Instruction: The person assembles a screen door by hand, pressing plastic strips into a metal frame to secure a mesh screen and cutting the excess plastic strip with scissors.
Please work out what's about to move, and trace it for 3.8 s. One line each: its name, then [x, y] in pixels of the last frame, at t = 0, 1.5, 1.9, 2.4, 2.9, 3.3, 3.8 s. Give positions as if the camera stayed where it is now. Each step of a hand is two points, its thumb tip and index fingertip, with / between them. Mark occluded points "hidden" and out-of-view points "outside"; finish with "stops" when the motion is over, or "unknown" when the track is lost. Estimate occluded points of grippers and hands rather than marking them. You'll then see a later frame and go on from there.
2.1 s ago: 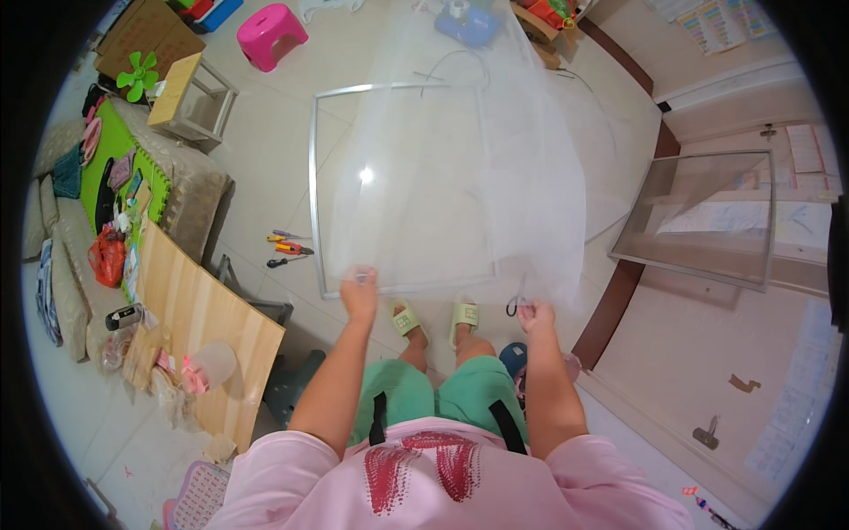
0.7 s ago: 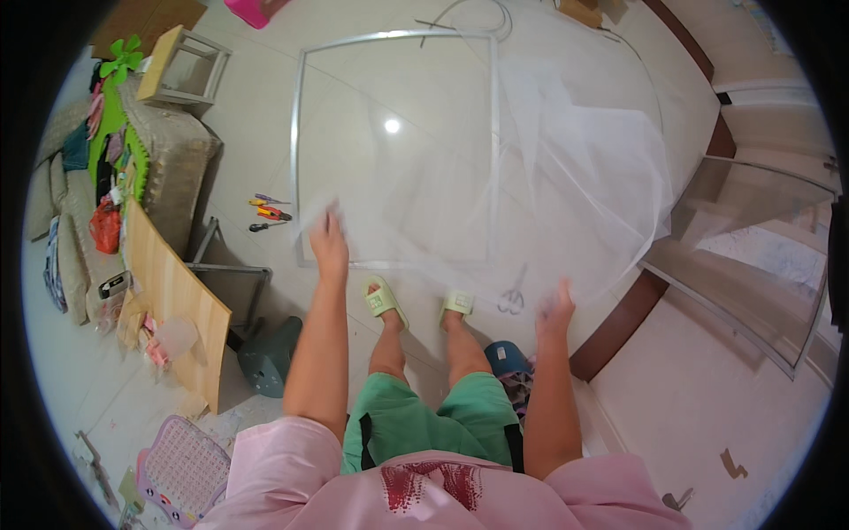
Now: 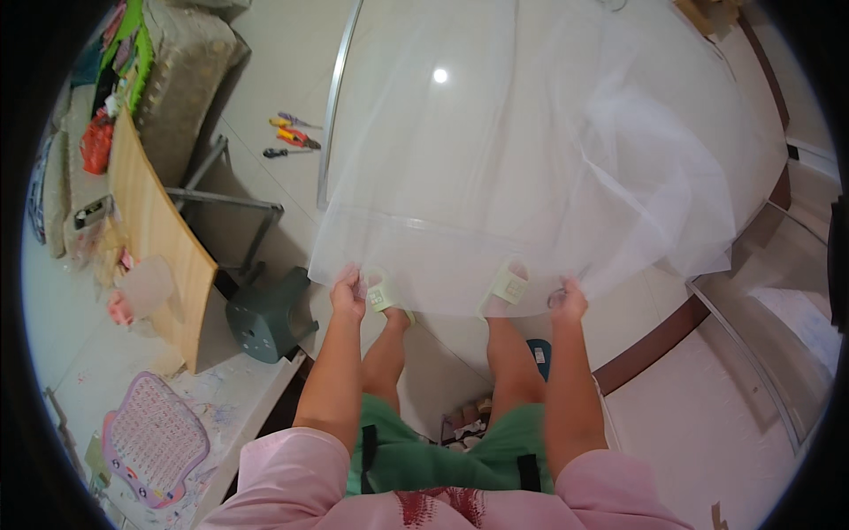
white translucent mesh screen sheet: [544, 166] [471, 140] [481, 135] [450, 125] [429, 127] [437, 128] [431, 132]
left hand: [351, 270]/[352, 263] [381, 205]/[382, 204] [366, 142]/[351, 137] [315, 144]/[303, 141] [322, 204]/[320, 199] [324, 200]/[327, 201] [340, 205]/[344, 207]
right hand: [568, 278]/[568, 272] [426, 181]/[420, 162] [438, 190]/[426, 168] [416, 131]/[400, 121] [427, 149]/[410, 130] [384, 233]/[382, 197] [414, 208]/[399, 197]

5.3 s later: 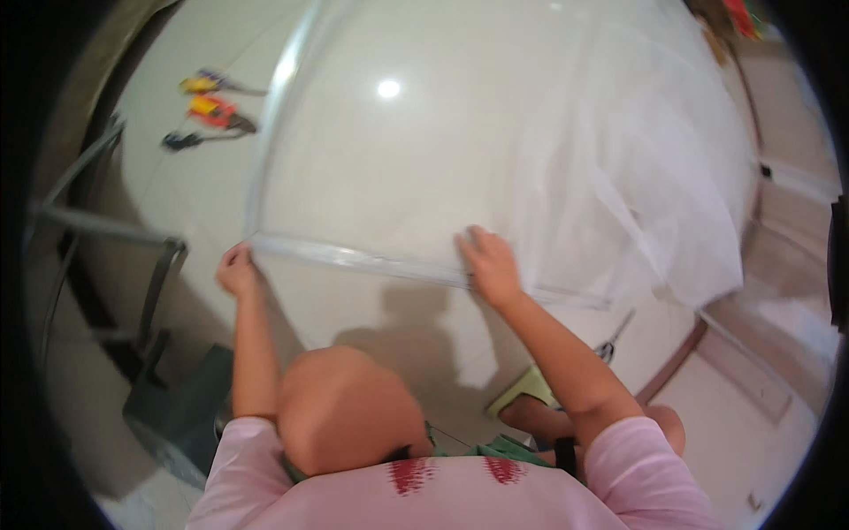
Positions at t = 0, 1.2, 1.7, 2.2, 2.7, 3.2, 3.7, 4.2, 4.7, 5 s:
white translucent mesh screen sheet: [544, 146] [532, 148] [523, 141] [518, 140] [538, 153] [546, 165] [539, 163] [530, 157] [548, 172] [552, 179]
left hand: [246, 245]/[242, 243] [240, 223]/[241, 223] [250, 223]/[251, 224] [252, 227]/[254, 227] [250, 223]/[249, 225] [245, 221]/[242, 224] [247, 225]/[245, 225] [250, 223]/[249, 225] [363, 254]/[374, 226] [414, 302]/[434, 264]
right hand: [476, 259]/[463, 237] [498, 259]/[484, 225] [488, 275]/[471, 251] [497, 271]/[481, 246] [499, 273]/[478, 255] [487, 280]/[470, 268] [494, 280]/[474, 268] [493, 280]/[474, 268] [492, 282]/[473, 267] [486, 283]/[469, 268]

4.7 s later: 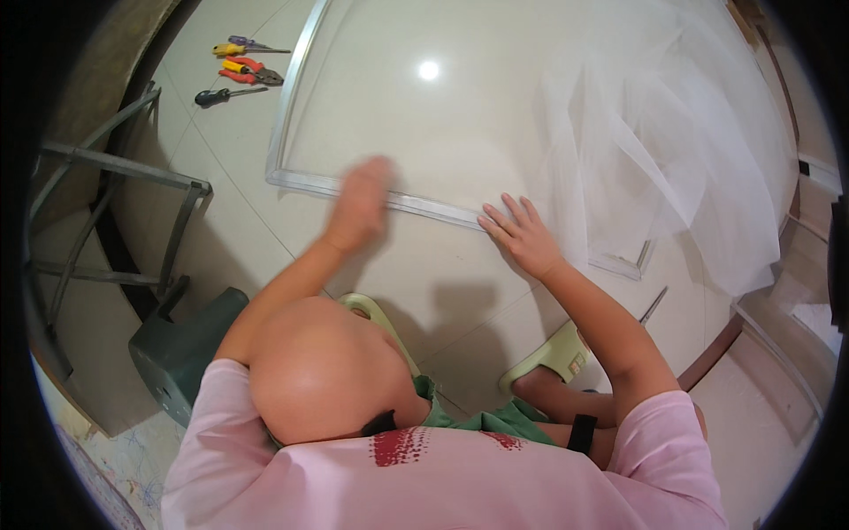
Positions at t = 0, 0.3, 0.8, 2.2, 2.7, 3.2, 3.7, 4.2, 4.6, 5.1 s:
white translucent mesh screen sheet: [564, 119] [567, 125] [564, 125] [531, 89] [544, 95] [550, 102] [568, 115] [576, 138] [577, 142] [581, 145]
left hand: [371, 197]/[381, 167] [424, 251]/[444, 211] [426, 252]/[442, 209] [270, 174]/[271, 177] [269, 174]/[271, 175] [266, 175]/[266, 178] [412, 200]/[421, 186] [433, 215]/[443, 205] [441, 224]/[450, 205] [444, 225]/[451, 207]
right hand: [508, 235]/[486, 217] [501, 236]/[482, 217] [507, 241]/[490, 219] [458, 218]/[471, 215] [458, 217]/[477, 217] [455, 219]/[478, 219] [450, 217]/[468, 215] [476, 231]/[489, 221] [529, 251]/[529, 239] [536, 254]/[533, 249]

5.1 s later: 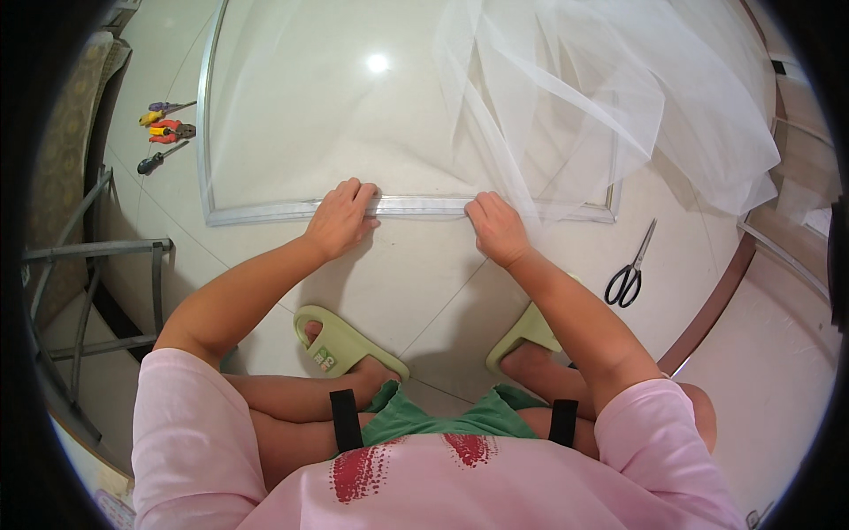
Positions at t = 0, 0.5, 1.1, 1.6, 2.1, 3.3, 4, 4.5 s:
white translucent mesh screen sheet: [494, 87] [500, 89] [523, 79] [545, 62] [529, 55] [579, 51] [593, 79] [563, 97]
left hand: [373, 218]/[373, 198] [367, 211]/[370, 194] [463, 212]/[462, 203] [441, 216]/[455, 196] [423, 225]/[433, 207] [426, 221]/[426, 207] [425, 231]/[445, 200] [428, 231]/[448, 192]
right hand: [481, 219]/[475, 216] [468, 210]/[476, 207] [478, 213]/[478, 202] [610, 138]/[597, 143] [550, 33]/[546, 32] [660, 198]/[672, 193] [682, 110]/[690, 105] [582, 261]/[577, 243]

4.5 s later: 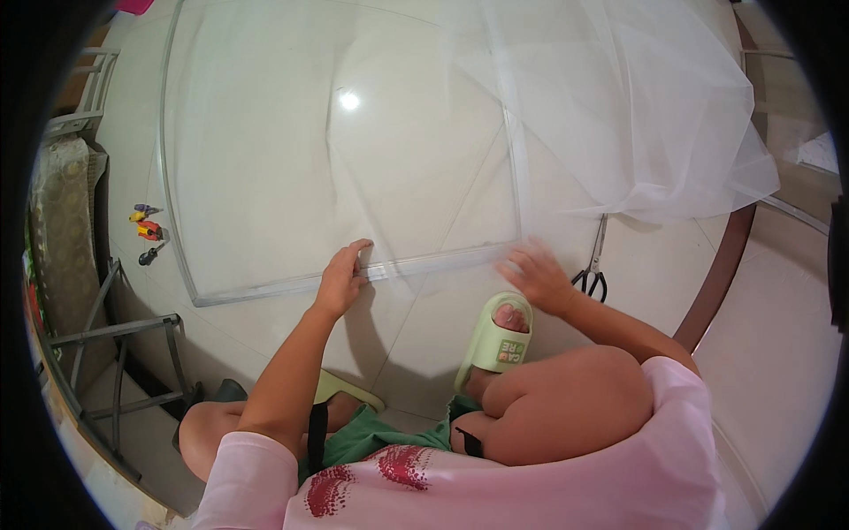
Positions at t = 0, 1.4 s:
white translucent mesh screen sheet: [464, 113] [485, 136]
right hand: [515, 282]/[500, 266] [562, 239]/[545, 203]

